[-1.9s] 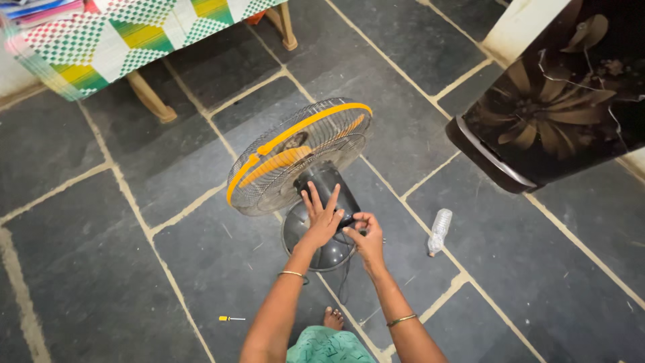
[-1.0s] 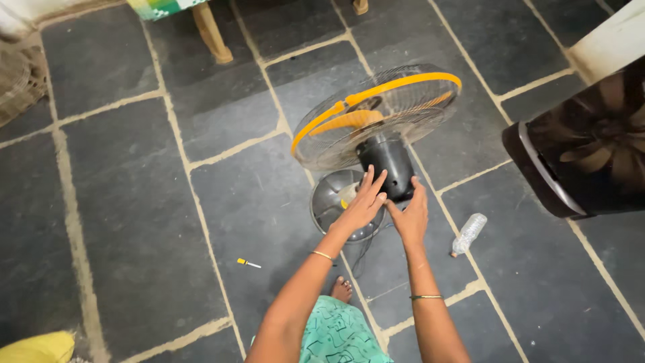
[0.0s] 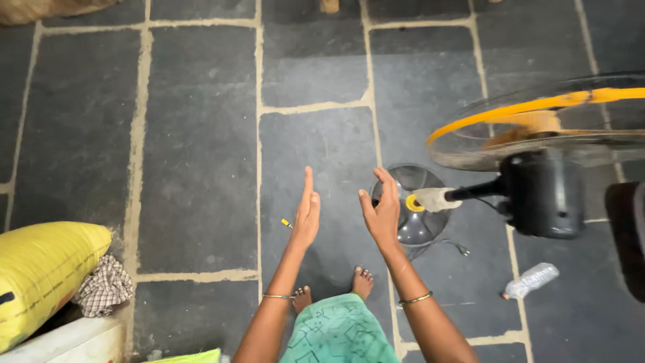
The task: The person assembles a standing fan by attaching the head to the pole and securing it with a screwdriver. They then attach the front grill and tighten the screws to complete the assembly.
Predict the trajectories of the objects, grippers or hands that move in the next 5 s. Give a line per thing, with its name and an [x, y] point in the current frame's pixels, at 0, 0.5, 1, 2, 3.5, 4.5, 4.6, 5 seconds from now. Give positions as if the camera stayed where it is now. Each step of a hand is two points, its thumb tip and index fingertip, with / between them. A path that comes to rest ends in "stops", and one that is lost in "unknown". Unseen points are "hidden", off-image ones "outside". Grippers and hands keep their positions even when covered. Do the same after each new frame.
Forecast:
black and orange pedestal fan: [509, 185] [509, 185] [509, 185] [509, 185] [509, 247] [457, 232] [450, 229] [440, 236]
yellow-handled screwdriver: [288, 224] [288, 224] [312, 241] [416, 294] hidden hidden [339, 265] [351, 256]
small black knob: hidden [371, 189] [355, 185] hidden hidden hidden hidden hidden
left hand: [315, 193]/[307, 174] [305, 208]/[312, 207] [297, 235]/[284, 234] [411, 245]/[416, 248] [440, 249]/[440, 229] [322, 243]/[317, 231] [316, 236]/[310, 226] [323, 243]/[321, 228]
right hand: [362, 190]/[377, 169] [363, 183]/[366, 173] [346, 181]/[347, 177] [462, 249]/[480, 257] [480, 235]/[486, 242] [421, 218]/[422, 219] [419, 211]/[419, 212] [411, 208]/[411, 211]

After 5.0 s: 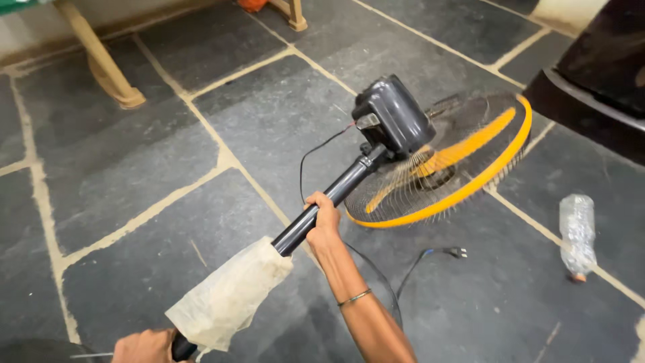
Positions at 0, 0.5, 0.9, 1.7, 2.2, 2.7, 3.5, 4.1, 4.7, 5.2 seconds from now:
black and orange pedestal fan: [353, 176] [367, 180] [364, 194] [359, 210] [361, 210] [353, 211] [362, 208] stops
yellow-handled screwdriver: [99, 355] [148, 340] [153, 328] [148, 320] [170, 336] [248, 304] [338, 267] [345, 264] [356, 251] [376, 235]
small black knob: hidden hidden hidden hidden hidden hidden [349, 250] [355, 261] [362, 274] [353, 281]
left hand: [192, 358]/[182, 330] [226, 346]/[211, 328] [225, 341]/[210, 329] [215, 334]/[200, 328] [236, 309]/[227, 293] [334, 238]/[339, 226] [325, 247]/[324, 231] [330, 248]/[331, 231] [339, 270]/[342, 264] [343, 272]/[351, 270]
right hand: [311, 196]/[314, 200] [327, 199]/[330, 202] [328, 209]/[332, 213] [329, 218]/[331, 223] [326, 220]/[328, 224] [323, 222]/[320, 229] [335, 218]/[333, 235] [351, 270]/[349, 277] [361, 252]/[360, 265] [367, 246]/[363, 246]

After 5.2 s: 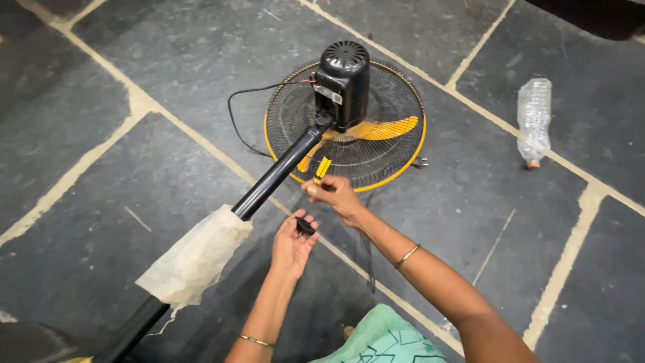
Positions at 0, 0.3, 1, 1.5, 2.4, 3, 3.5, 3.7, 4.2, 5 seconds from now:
yellow-handled screwdriver: [321, 173] [351, 157] [349, 148] [346, 149] [346, 150] [346, 148] [346, 144] [345, 142] [344, 145] [339, 110]
small black knob: [304, 226] [295, 232] [271, 214] [279, 216] [285, 212] hidden hidden hidden hidden hidden
left hand: [292, 218]/[302, 214] [293, 208]/[301, 218] [280, 208]/[288, 199] [293, 207]/[294, 201] [298, 202]/[300, 197] [302, 147]/[297, 139] [314, 148]/[286, 155] [313, 151]/[283, 155] [314, 150]/[286, 152] [314, 151]/[288, 153]
right hand: [311, 188]/[308, 189] [338, 157]/[337, 155] [351, 150]/[344, 142] [345, 153]/[346, 150] [345, 151]/[344, 144] [342, 146]/[344, 146] [348, 144]/[347, 147] [346, 146]/[350, 145] [348, 147]/[345, 145] [321, 117]/[339, 116]

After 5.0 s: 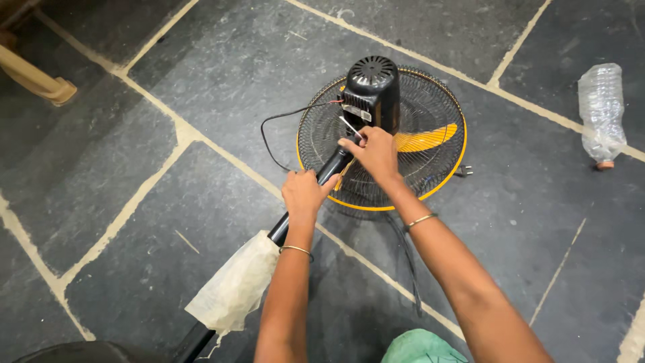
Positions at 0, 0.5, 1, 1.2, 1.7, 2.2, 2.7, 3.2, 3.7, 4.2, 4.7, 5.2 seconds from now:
yellow-handled screwdriver: [358, 134] [350, 139] [357, 139] [352, 136] [353, 134] [351, 133] [351, 140] [352, 138] [357, 134] [376, 174] [372, 179] [368, 177]
left hand: [339, 178]/[313, 182] [339, 179]/[313, 183] [339, 178]/[313, 184] [339, 178]/[313, 184] [339, 178]/[313, 184] [339, 179]/[313, 184] [342, 185]/[313, 189] [338, 188]/[314, 190] [335, 191]/[311, 194] stops
right hand: [340, 143]/[359, 139] [345, 150]/[351, 137] [353, 152]/[349, 133] [349, 150]/[350, 136] [341, 145]/[357, 136] [342, 147]/[356, 140] [346, 151]/[351, 139] [347, 150]/[354, 139] [349, 149]/[355, 139] [378, 179]/[375, 174] [369, 178]/[367, 172] [367, 176]/[366, 173]

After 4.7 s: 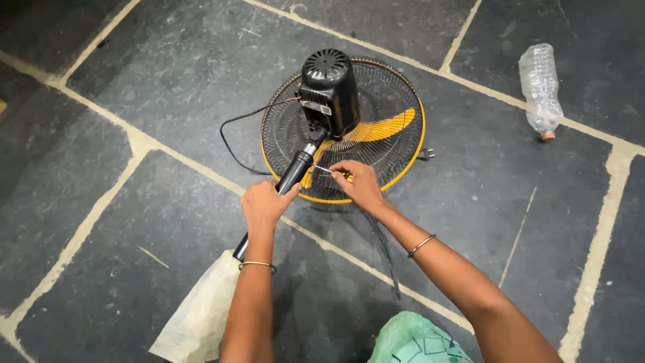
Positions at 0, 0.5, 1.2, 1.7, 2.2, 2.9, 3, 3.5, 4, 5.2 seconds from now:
black and orange pedestal fan: [299, 165] [299, 168] [297, 166] [295, 166] [281, 162] [287, 164] [286, 164] [285, 163] [285, 164] [286, 169]
yellow-handled screwdriver: [339, 174] [335, 173] [328, 171] [327, 170] [332, 168] [323, 165] [323, 164] [322, 163] [321, 162] [311, 167]
left hand: [299, 187]/[276, 192] [300, 188]/[276, 192] [298, 188]/[275, 187] [295, 189]/[277, 169] [276, 184]/[264, 168] [284, 183]/[271, 166] [284, 183]/[269, 165] [282, 183]/[268, 164] [281, 184]/[269, 167] [285, 190]/[269, 172]
right hand: [336, 174]/[333, 168] [333, 172]/[332, 168] [331, 170]/[331, 170] [329, 169]/[330, 168] [333, 169]/[333, 165] [322, 166]/[322, 162] [322, 166]/[322, 162] [322, 166]/[323, 161] [322, 165]/[322, 160] [310, 168]/[312, 166]

